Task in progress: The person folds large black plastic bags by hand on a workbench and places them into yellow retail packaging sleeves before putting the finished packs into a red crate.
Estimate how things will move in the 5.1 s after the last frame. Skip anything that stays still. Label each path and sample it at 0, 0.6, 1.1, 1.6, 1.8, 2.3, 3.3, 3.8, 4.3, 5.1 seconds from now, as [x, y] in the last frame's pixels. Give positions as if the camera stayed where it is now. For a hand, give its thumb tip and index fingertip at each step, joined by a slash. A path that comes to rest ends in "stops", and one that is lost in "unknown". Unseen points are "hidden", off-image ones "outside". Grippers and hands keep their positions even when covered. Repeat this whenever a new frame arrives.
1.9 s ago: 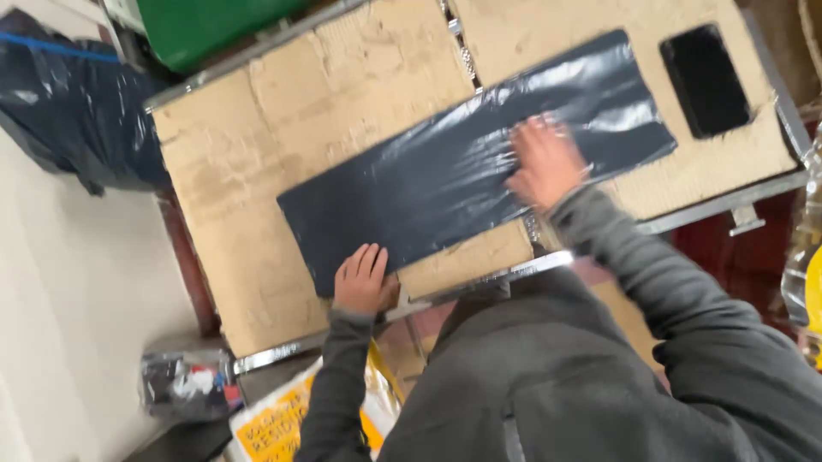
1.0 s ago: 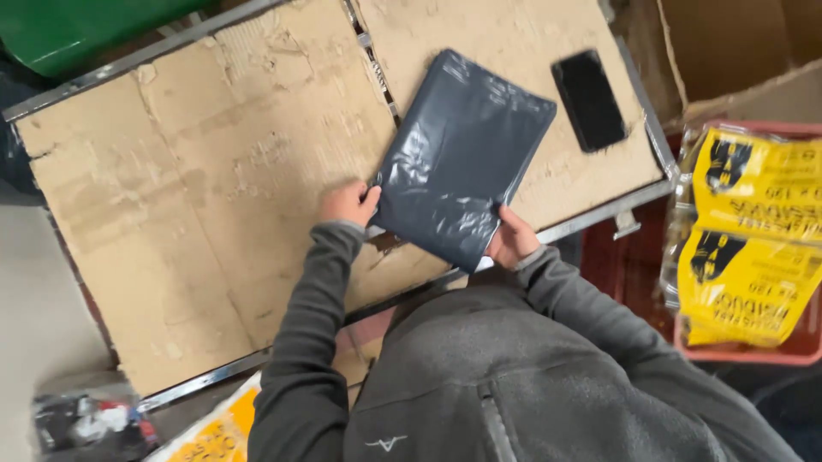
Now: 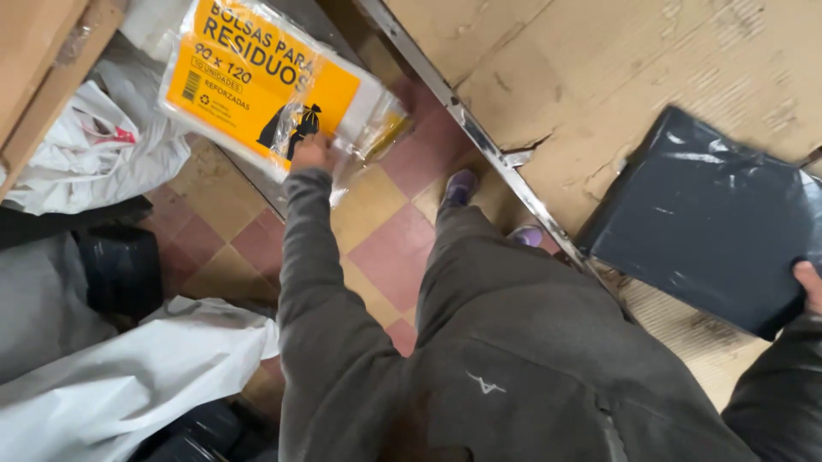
black plastic bag: [706, 221] [702, 221] [692, 246] [658, 273] [657, 254] [704, 202] [615, 169] [760, 199] hidden hidden
yellow printed packaging sleeve: [267, 87] [285, 86] outside outside [793, 11] outside [808, 31] outside outside outside
left hand: [336, 146]/[336, 141] [314, 124]/[311, 117] outside [660, 104]/[668, 95] [650, 115]/[658, 97] [595, 111]/[602, 91] [551, 112]/[587, 105] [717, 180]/[744, 180] [783, 182]/[792, 182] outside
right hand: [795, 253]/[776, 248] [763, 287]/[776, 271] [729, 309]/[747, 291] [728, 332]/[731, 313] [722, 309]/[720, 289] [727, 263]/[729, 246] [684, 199]/[695, 193] [791, 254]/[737, 220] outside outside

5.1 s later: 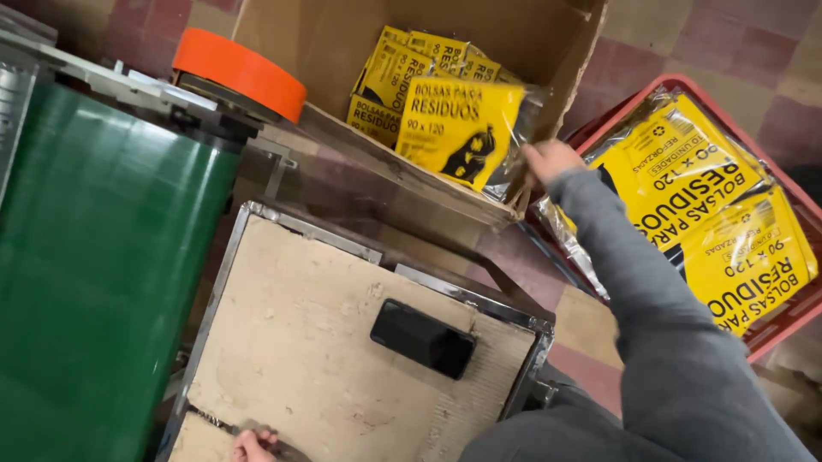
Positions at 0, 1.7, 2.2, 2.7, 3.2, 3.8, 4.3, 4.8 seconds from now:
left hand: [243, 426]/[251, 428] outside outside outside outside outside outside outside
right hand: [520, 144]/[525, 166] outside [328, 373]/[331, 346] [446, 390]/[459, 384] [235, 333]/[230, 301] [215, 326]/[211, 313] [302, 323]/[295, 333] [261, 391]/[253, 396]

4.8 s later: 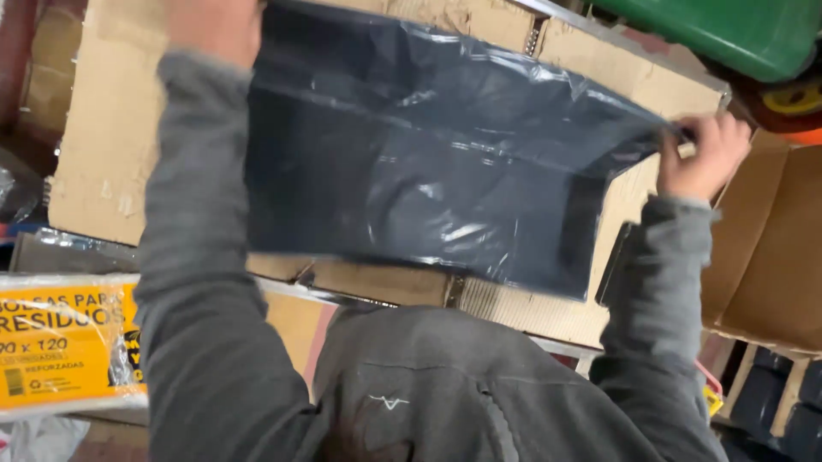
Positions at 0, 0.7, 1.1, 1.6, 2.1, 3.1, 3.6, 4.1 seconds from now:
black plastic bag: [424, 160] [408, 197] [431, 226] [449, 253] [534, 249] [530, 228] [529, 221] [497, 230]
yellow printed packaging sleeve: hidden hidden hidden hidden hidden [102, 368] [87, 353] [57, 366]
left hand: [238, 53]/[240, 28] [421, 203]/[419, 159] [304, 261]/[299, 216] [400, 243]/[391, 243] [444, 215]/[427, 207] [243, 327]/[237, 321] [202, 341]/[186, 338] [49, 363]/[60, 360]
right hand: [657, 152]/[666, 149] [435, 200]/[455, 167] [468, 266]/[498, 235] [379, 318]/[376, 297] [544, 316]/[518, 290] unknown

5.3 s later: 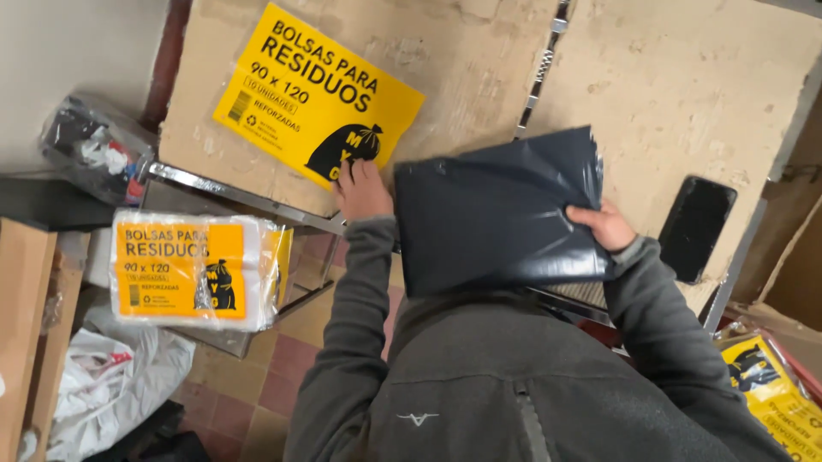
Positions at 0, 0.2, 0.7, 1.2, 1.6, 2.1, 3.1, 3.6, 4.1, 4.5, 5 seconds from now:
black plastic bag: [498, 212] [484, 163] [358, 171] [370, 149] [384, 156] [449, 138] hidden hidden hidden hidden hidden
yellow printed packaging sleeve: [321, 100] [314, 94] outside outside [374, 18] [451, 46] outside outside hidden hidden hidden
black plastic bag: hidden hidden hidden hidden hidden hidden hidden outside outside outside [418, 80]
left hand: [373, 176]/[367, 165] [358, 201]/[349, 196] [278, 101]/[274, 101] [286, 104]/[277, 101] [314, 149]/[309, 148] [381, 151]/[374, 153] [522, 60]/[511, 81] outside outside [375, 30]/[386, 18] [155, 143]/[153, 135]
right hand: [569, 211]/[559, 201] [544, 179]/[537, 170] [321, 210]/[314, 181] [413, 53]/[422, 47] [445, 116]/[454, 111] [518, 161]/[500, 166] outside [783, 333]/[757, 343] [666, 271]/[650, 277] [580, 172]/[586, 170] [585, 294]/[592, 290]

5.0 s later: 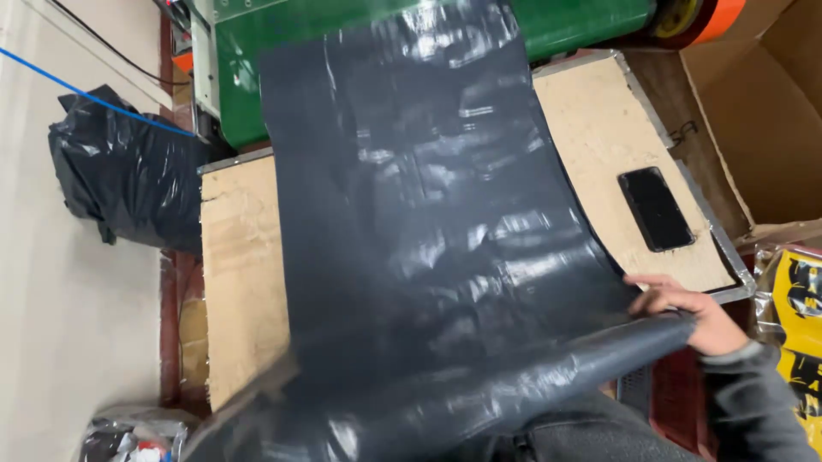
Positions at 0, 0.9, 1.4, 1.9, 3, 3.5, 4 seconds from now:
black plastic bag: [430, 244] [439, 217] [447, 224] [456, 213] [442, 239] [435, 253] [447, 253]
left hand: [289, 383]/[282, 381] [312, 360]/[305, 370] [414, 206]/[391, 187] [383, 155]/[381, 154] [306, 229]/[300, 223] [401, 294]/[388, 282] [394, 319]/[358, 288]
right hand: [648, 319]/[650, 313] [621, 276]/[627, 276] [553, 141]/[569, 123] [520, 92]/[522, 87] [588, 113]/[590, 111] [550, 247]/[547, 225] [538, 221]/[544, 189]

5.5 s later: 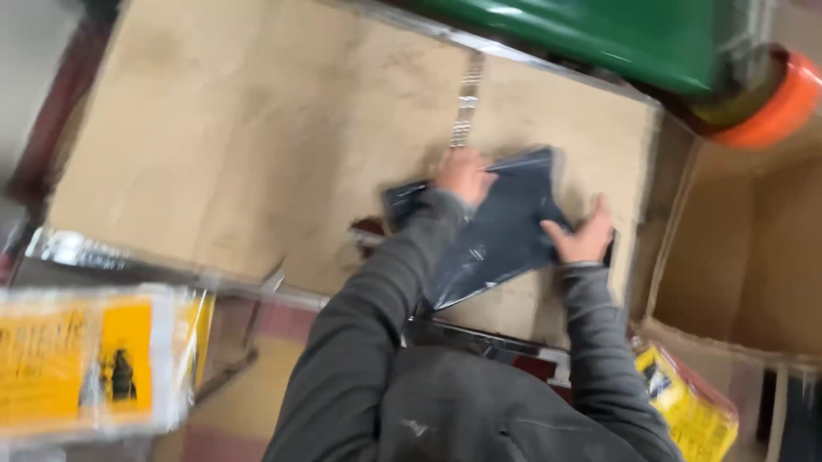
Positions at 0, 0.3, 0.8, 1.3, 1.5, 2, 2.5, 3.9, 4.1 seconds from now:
black plastic bag: [485, 228] [485, 193] [508, 215] [521, 209] [520, 205] [503, 215] [486, 248] [440, 205] [440, 235]
yellow printed packaging sleeve: hidden [15, 355] [37, 341] [79, 334] [77, 316] [91, 218] [469, 89] [474, 43] [484, 119]
left hand: [497, 181]/[489, 168] [380, 237]/[377, 220] [182, 328]/[167, 323] [198, 323]/[195, 323] [145, 321]/[147, 318] [89, 181]/[86, 171] [407, 158]/[404, 146] [377, 139]/[382, 128] [372, 199]/[390, 183]
right hand: [551, 227]/[581, 207] [549, 180]/[554, 167] [555, 233]/[557, 233] [570, 230]/[573, 225] [572, 227]/[573, 220] [559, 244]/[558, 224] [552, 267]/[543, 255] [514, 159]/[518, 159] [506, 227]/[511, 223]

